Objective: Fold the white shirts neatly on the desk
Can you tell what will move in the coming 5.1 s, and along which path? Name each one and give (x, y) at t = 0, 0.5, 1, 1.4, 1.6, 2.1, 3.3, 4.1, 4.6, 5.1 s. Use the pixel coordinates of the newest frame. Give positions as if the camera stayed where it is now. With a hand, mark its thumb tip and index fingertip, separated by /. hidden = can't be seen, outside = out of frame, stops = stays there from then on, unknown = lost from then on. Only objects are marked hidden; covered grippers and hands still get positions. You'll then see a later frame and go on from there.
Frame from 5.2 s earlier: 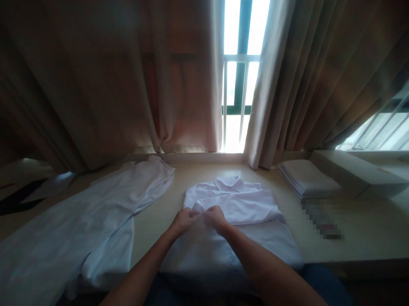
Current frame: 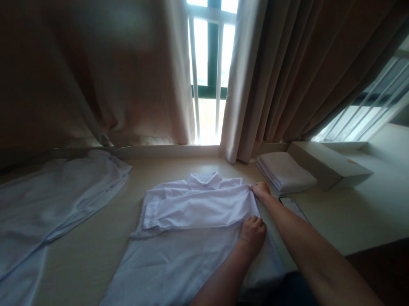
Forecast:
white collared shirt: (198, 235) (203, 237) (201, 238) (200, 236) (201, 238) (203, 236) (206, 228) (203, 233) stops
left hand: (266, 231)/(264, 230) (194, 207)/(192, 198) (158, 207)/(156, 206) (155, 208)/(153, 208) (158, 205)/(155, 204) (144, 209)/(147, 200) (181, 191)/(178, 182) (183, 216)/(177, 200) (177, 215)/(167, 200) (177, 219)/(167, 204)

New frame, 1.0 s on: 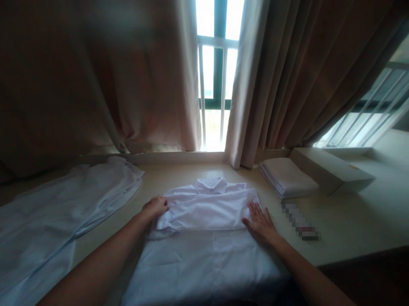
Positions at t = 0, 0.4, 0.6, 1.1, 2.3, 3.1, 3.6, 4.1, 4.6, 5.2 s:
white collared shirt: (208, 237) (208, 237) (208, 237) (210, 236) (212, 229) (210, 232) (211, 234) (210, 235) (209, 238) (204, 235)
left hand: (169, 208)/(168, 207) (167, 209)/(165, 208) (169, 206)/(167, 205) (158, 209)/(160, 201) (190, 194)/(187, 185) (192, 216)/(187, 202) (187, 215)/(178, 202) (187, 218)/(178, 205) (186, 226)/(177, 211) (185, 226)/(175, 211)

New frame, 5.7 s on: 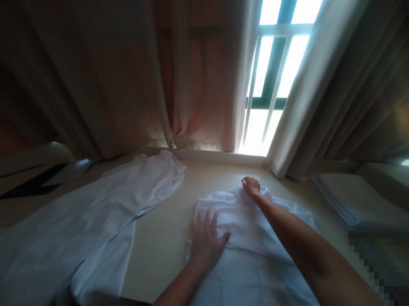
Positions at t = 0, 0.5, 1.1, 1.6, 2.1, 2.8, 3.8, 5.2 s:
white collared shirt: (249, 250) (248, 246) (253, 247) (252, 240) (253, 238) (256, 249) (253, 252) (254, 258)
left hand: (227, 231)/(217, 212) (217, 211)/(210, 198) (223, 198)/(217, 191) (257, 184)/(256, 182) (256, 182)/(254, 182) (200, 205)/(195, 200) (205, 215)/(199, 209) (205, 234)/(197, 222)
right hand: (243, 179)/(243, 180) (229, 193)/(234, 184) (287, 197)/(285, 191) unknown

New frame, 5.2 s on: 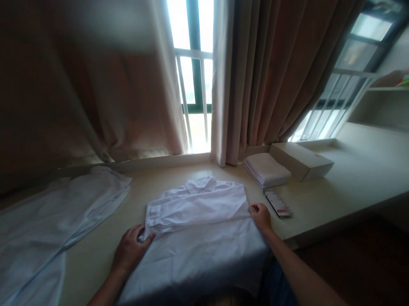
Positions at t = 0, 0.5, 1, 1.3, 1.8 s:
left hand: (153, 234)/(146, 228) (153, 227)/(145, 224) (158, 228)/(157, 215) (158, 227)/(157, 218) (154, 227)/(150, 217)
right hand: (251, 209)/(252, 207) (247, 202)/(246, 202) (241, 200)/(243, 192) (233, 207)/(233, 199) (228, 221)/(230, 204)

